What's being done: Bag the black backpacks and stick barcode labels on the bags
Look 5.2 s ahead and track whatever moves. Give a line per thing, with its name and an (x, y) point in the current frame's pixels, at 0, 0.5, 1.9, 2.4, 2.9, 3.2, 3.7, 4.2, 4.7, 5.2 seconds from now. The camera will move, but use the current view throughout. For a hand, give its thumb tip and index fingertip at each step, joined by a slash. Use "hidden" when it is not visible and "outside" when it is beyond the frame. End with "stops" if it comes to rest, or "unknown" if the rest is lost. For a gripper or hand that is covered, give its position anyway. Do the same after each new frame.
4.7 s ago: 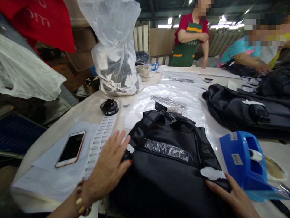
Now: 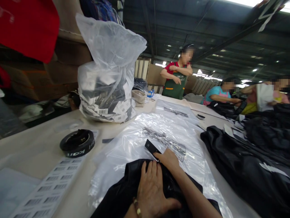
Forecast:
black backpack: (152, 197) (149, 195) (161, 200) (167, 202) (160, 187) (159, 185) (160, 186) (166, 186) (162, 186) (159, 188)
left hand: (184, 207)/(160, 165) (177, 195)/(161, 164) (161, 174)/(155, 168) (160, 176)/(162, 183) (165, 183)/(167, 194) (164, 181)/(165, 191) (163, 178)/(163, 190) (162, 177)/(161, 188) (168, 182)/(161, 186) (165, 184)/(161, 179)
right hand: (156, 153)/(160, 153) (163, 152)/(163, 149) outside (246, 195)/(246, 201) (173, 191)/(163, 171) (171, 176)/(165, 169) (171, 181)/(167, 163) (179, 145)/(178, 149) (166, 163)/(168, 161) (175, 144)/(175, 152)

